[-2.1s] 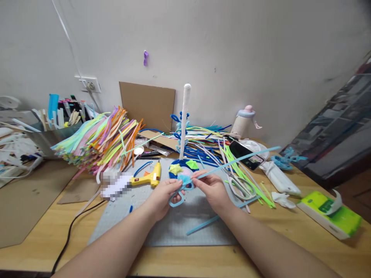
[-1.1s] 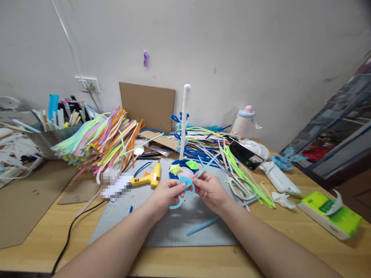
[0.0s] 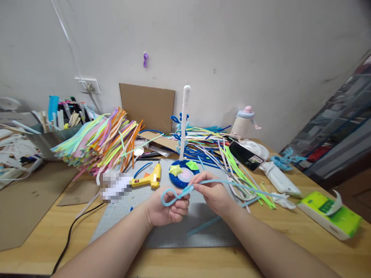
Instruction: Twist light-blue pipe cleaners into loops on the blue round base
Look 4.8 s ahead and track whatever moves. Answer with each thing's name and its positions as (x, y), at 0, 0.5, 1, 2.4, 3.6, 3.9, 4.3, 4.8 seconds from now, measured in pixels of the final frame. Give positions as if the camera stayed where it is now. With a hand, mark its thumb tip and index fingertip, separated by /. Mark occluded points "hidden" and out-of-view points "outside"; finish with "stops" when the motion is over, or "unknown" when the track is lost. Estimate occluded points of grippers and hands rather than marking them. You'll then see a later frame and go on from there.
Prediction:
light-blue looped pipe cleaner piece: (185, 191) (190, 185) (185, 184) (182, 187) (189, 193) (189, 195) (188, 190) (188, 189)
left hand: (184, 194)/(184, 199) (187, 184)/(185, 186) (182, 189)/(185, 187) (177, 184)/(179, 186) (190, 196)/(184, 199) (188, 196)/(183, 198) (187, 192)/(183, 195) (188, 194)/(185, 194)
right hand: (195, 186)/(197, 185) (193, 177)/(195, 179) (194, 189)/(191, 184) (192, 192)/(195, 193) (190, 181)/(193, 184) (189, 185)/(189, 184) stops

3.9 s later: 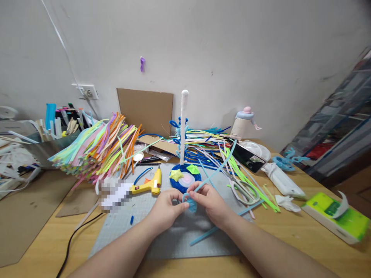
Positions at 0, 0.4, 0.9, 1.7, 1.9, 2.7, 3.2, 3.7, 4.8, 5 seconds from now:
light-blue looped pipe cleaner piece: (191, 202) (189, 198) (189, 196) (190, 197) (190, 197) (188, 196) (189, 196) (189, 197) stops
right hand: (190, 192)/(191, 191) (190, 191)/(189, 192) (190, 191)/(190, 192) (194, 184)/(192, 188) (192, 187)/(193, 192) (190, 192)/(188, 188) (191, 191)/(189, 189) (188, 192)/(189, 192) stops

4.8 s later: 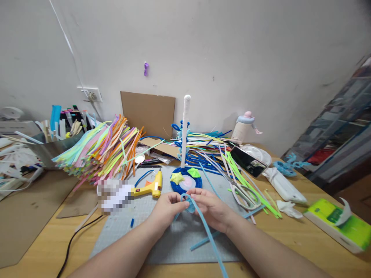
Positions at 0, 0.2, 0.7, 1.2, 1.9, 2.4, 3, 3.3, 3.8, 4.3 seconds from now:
light-blue looped pipe cleaner piece: (189, 203) (189, 203) (188, 201) (189, 201) (189, 200) (190, 200) (189, 203) (171, 181) (163, 178) (182, 193)
left hand: (192, 203)/(187, 205) (192, 203)/(186, 206) (190, 203)/(183, 206) (191, 201)/(185, 206) (190, 202)/(185, 206) (192, 207)/(188, 203) (191, 202)/(186, 206) (173, 182)/(171, 183) (165, 178)/(162, 180) (184, 193)/(182, 190)
right hand: (191, 196)/(189, 194) (190, 198)/(188, 196) (189, 199)/(188, 197) (190, 194)/(187, 194) (189, 196)/(189, 196) (192, 192)/(191, 195) (190, 193)/(190, 193) (181, 215)/(181, 220) (197, 208)/(193, 211) (199, 197)/(197, 194)

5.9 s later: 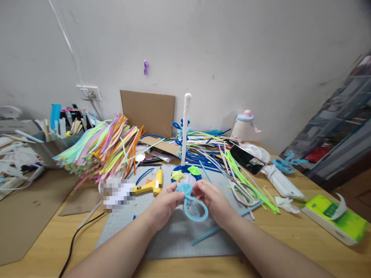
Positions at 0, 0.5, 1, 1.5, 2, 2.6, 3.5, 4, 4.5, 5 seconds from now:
light-blue looped pipe cleaner piece: (185, 191) (195, 205) (191, 196) (193, 199) (192, 197) (190, 193) (190, 194) (196, 202) (195, 211) (199, 208)
left hand: (186, 194)/(189, 189) (194, 209)/(196, 205) (190, 198)/(193, 194) (192, 202)/(197, 200) (191, 199)/(194, 196) (189, 196)/(193, 193) (191, 199)/(193, 195) (194, 204)/(193, 201) (188, 207)/(192, 205) (189, 207)/(197, 210)
right hand: (199, 185)/(195, 190) (200, 180)/(204, 187) (194, 194)/(193, 192) (192, 191)/(193, 195) (201, 180)/(203, 186) (190, 197)/(191, 199) (194, 188)/(195, 191) (193, 191)/(191, 189) (194, 198)/(195, 198) (196, 197)/(197, 197)

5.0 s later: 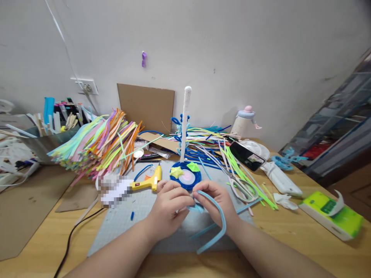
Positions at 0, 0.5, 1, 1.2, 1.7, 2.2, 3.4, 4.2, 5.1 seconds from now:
light-blue looped pipe cleaner piece: (198, 205) (192, 198) (190, 197) (191, 199) (188, 196) (188, 193) (187, 192) (189, 195) (190, 195)
left hand: (187, 204)/(195, 207) (182, 198)/(190, 196) (180, 197)/(186, 194) (183, 200)/(190, 196) (189, 198)/(184, 200) (188, 195)/(184, 198) (187, 195)/(181, 198) (188, 196)/(187, 198) (186, 198)/(188, 198)
right hand: (195, 194)/(195, 194) (197, 203)/(196, 201) (200, 206)/(198, 204) (199, 206)/(197, 204) (189, 193)/(189, 189) (188, 194)/(189, 193) (190, 191)/(191, 193) (191, 187)/(189, 187) (195, 187)/(193, 192)

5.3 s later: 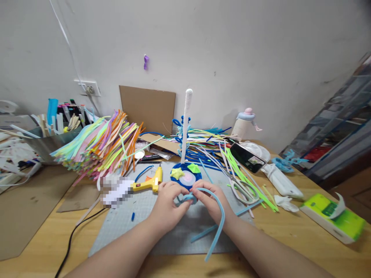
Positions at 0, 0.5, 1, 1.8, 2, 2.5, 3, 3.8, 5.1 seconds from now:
light-blue looped pipe cleaner piece: (190, 197) (191, 198) (189, 199) (185, 198) (185, 197) (187, 194) (190, 200) (188, 209) (190, 198)
left hand: (191, 201)/(191, 196) (189, 195)/(188, 199) (192, 196)/(190, 199) (187, 189)/(185, 195) (187, 188)/(184, 194) (188, 193)/(187, 192) (190, 199)/(190, 200) (194, 205)/(192, 207) (190, 199)/(188, 198)
right hand: (194, 190)/(193, 194) (194, 188)/(196, 194) (193, 191)/(194, 197) (190, 198)/(187, 195) (189, 198)/(187, 193) (191, 194)/(191, 194) (191, 196)/(191, 197) (191, 203)/(192, 201) (190, 192)/(189, 197)

